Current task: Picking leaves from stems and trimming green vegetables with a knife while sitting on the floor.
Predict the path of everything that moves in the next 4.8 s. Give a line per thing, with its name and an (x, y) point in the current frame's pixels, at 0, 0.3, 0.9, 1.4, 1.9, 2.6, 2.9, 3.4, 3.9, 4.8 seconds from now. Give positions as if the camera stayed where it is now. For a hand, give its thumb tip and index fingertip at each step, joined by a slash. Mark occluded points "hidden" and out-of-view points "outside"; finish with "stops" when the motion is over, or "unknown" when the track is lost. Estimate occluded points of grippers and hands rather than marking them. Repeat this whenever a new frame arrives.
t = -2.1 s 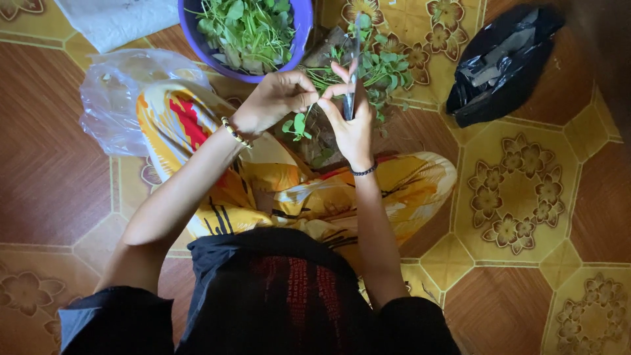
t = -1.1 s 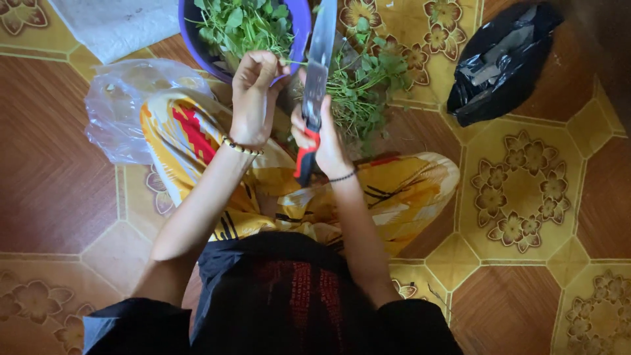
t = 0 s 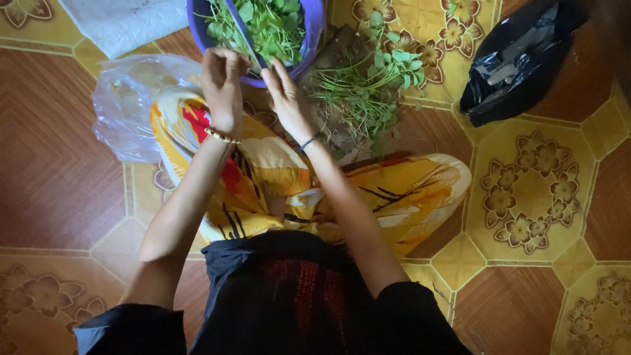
kitchen knife with red and black handle: (258, 61) (276, 69) (455, 100) (452, 113) (475, 120) (399, 96) (414, 99) (465, 116) (446, 119) (428, 103)
purple bowl of greens: (255, 23) (266, 23) stops
leafy green sprig: hidden hidden hidden hidden (425, 92) (365, 103) (373, 106) (385, 110) (388, 114) (345, 140)
left hand: (236, 53)/(233, 54) (213, 39)/outside (330, 71)/(342, 52) (354, 57)/(361, 41) (424, 53)/(436, 25) (388, 105)/(391, 102) (385, 105)/(387, 100) (390, 114)/(394, 112) (365, 74)/(370, 76) (375, 117)/(377, 112)
right hand: (271, 72)/(274, 54) (277, 45)/(273, 29) (406, 137)/(458, 108) (422, 139)/(454, 121) (442, 145)/(461, 123) (416, 124)/(413, 97) (393, 117)/(445, 90) (415, 121)/(450, 100) (402, 126)/(428, 104) (389, 116)/(404, 98)

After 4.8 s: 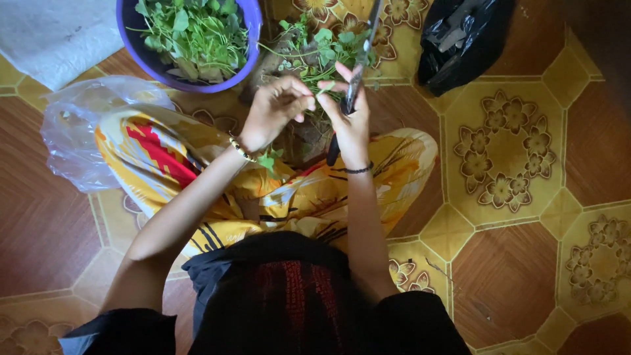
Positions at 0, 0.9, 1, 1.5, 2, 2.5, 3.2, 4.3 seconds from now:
kitchen knife with red and black handle: (357, 77) (280, 89) (282, 86) (267, 103) (252, 92) (233, 106) outside (355, 69)
leafy green sprig: (286, 128) (264, 120) (260, 119) (252, 128) (231, 134) (221, 146) (180, 127) (208, 89)
left hand: (311, 101)/(311, 96) (272, 98)/(272, 96) (266, 99)/(267, 97) (260, 103)/(261, 100) (243, 106)/(246, 106) (236, 116)/(235, 99) (179, 78)/(174, 72) (160, 47)/(158, 46)
right hand: (322, 97)/(333, 77) (292, 115)/(299, 79) (288, 113)/(303, 73) (278, 113)/(278, 80) (265, 103)/(265, 71) (253, 105)/(241, 78) (213, 22)/(219, 1) (304, 97)/(308, 89)

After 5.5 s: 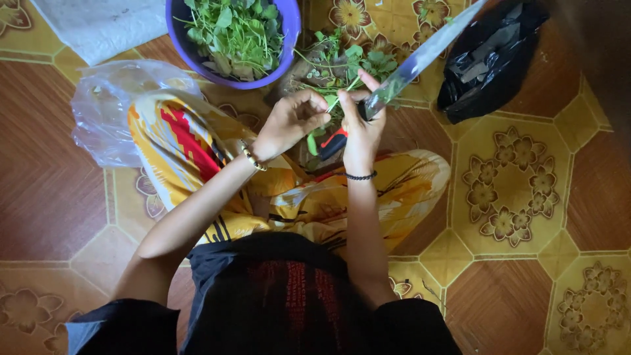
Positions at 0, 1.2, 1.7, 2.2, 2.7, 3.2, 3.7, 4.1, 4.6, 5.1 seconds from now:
kitchen knife with red and black handle: (391, 87) (317, 83) (337, 64) (316, 4) (283, 37) (303, 46) (319, 57) (412, 93) (429, 130) (414, 138)
leafy green sprig: (323, 116) (289, 112) (280, 90) (240, 91) (255, 96) (264, 101) (285, 98) (259, 64) hidden hidden
left hand: (328, 116)/(328, 109) (296, 100)/(299, 94) (282, 98)/(256, 57) (232, 71)/(231, 67) (255, 76)/(255, 69) (263, 90)/(267, 79) (272, 78)/(273, 76) (235, 43)/(231, 38) (295, 55)/(298, 43) (348, 44)/(352, 41)
right hand: (345, 91)/(367, 72) (306, 99)/(328, 65) (294, 88)/(300, 82) (280, 11)/outside (255, 68)/(261, 66) (273, 75)/(278, 74) (287, 87)/(293, 77) (369, 109)/(389, 86) (390, 147)/(408, 125) (405, 156)/(398, 133)

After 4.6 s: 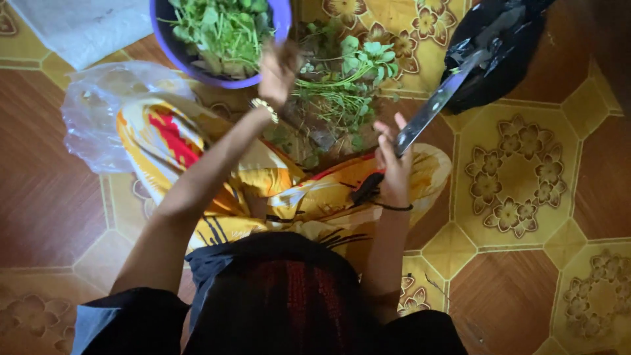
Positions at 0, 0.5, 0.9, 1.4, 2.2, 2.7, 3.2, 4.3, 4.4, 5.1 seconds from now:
kitchen knife with red and black handle: (422, 120) (406, 129) (399, 87) (369, 78) (407, 92) (418, 103) (396, 73) (421, 85) (400, 80) (337, 87)
leafy green sprig: hidden (323, 31) (368, 66) (350, 95) (332, 108) (324, 86) (318, 119) (346, 104) (347, 81) (298, 98)
left hand: (282, 47)/(286, 34) (335, 33)/(340, 29) (355, 74)/(361, 68) (349, 97)/(354, 91) (345, 105)/(345, 100) (313, 46)/(304, 35) (342, 98)/(342, 79) (339, 108)/(339, 103) (333, 99)/(331, 93) (318, 102)/(316, 93)
right hand: (382, 140)/(400, 115) (397, 148)/(389, 124) (398, 116)/(392, 88) (381, 106)/(368, 83) (364, 101)/(379, 75) (367, 118)/(388, 98) (346, 94)/(378, 70) (388, 88)/(400, 71) (393, 97)/(403, 74) (342, 116)/(352, 82)

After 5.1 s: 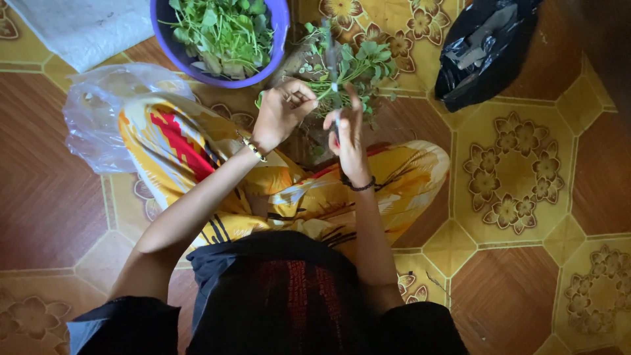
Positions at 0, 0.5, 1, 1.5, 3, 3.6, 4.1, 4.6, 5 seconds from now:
kitchen knife with red and black handle: (334, 89) (312, 91) (335, 26) (280, 37) (362, 92) (394, 102) (401, 101) (413, 92) (323, 93)
leafy green sprig: (296, 101) (293, 104) (211, 102) (244, 109) hidden hidden hidden hidden hidden
leafy green sprig: hidden hidden hidden hidden (301, 113) (322, 148) (317, 121) (324, 112) (308, 117)
left hand: (316, 104)/(314, 95) (296, 108)/(293, 81) (218, 95)/(202, 70) (241, 86)/(219, 50) (290, 84)/(285, 59) (331, 119)/(343, 109) (322, 113)/(324, 103) (322, 111)/(324, 103) (315, 106)/(316, 99)
right hand: (340, 117)/(349, 84) (301, 104)/(325, 64) (286, 29)/(298, 38) (246, 75)/(244, 60) (317, 121)/(325, 95) (345, 114)/(364, 100) (369, 107)/(372, 96) (371, 97)/(377, 84) (333, 121)/(338, 89)

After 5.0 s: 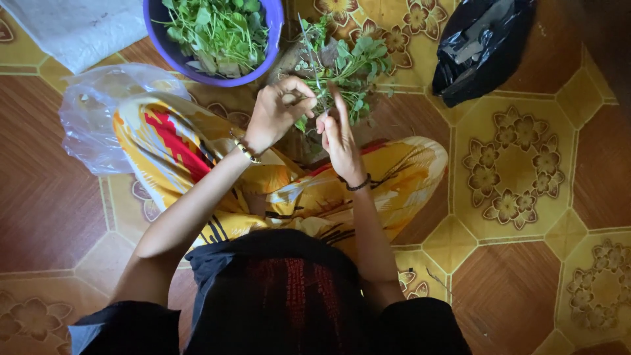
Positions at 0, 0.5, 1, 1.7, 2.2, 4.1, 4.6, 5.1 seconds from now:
kitchen knife with red and black handle: (320, 89) (320, 89) (322, 100) (297, 5) (258, 30) (431, 113) (436, 131) (438, 98)
leafy green sprig: (306, 113) (304, 109) (301, 114) (236, 106) (229, 97) hidden hidden hidden
leafy green sprig: hidden hidden hidden hidden hidden hidden (336, 60) (382, 65)
left hand: (312, 102)/(313, 95) (306, 103)/(306, 99) (308, 106)/(309, 99) (229, 100)/(228, 95) (221, 84)/(223, 84) (269, 48)/(275, 50) (321, 65)/(320, 64) (374, 58)/(405, 48)
right hand: (330, 116)/(336, 84) (326, 113)/(332, 83) (312, 103)/(330, 72) (260, 11)/(271, 10) (230, 49)/(236, 6) (375, 128)/(395, 106) (388, 131)/(404, 110) (379, 103)/(413, 81)

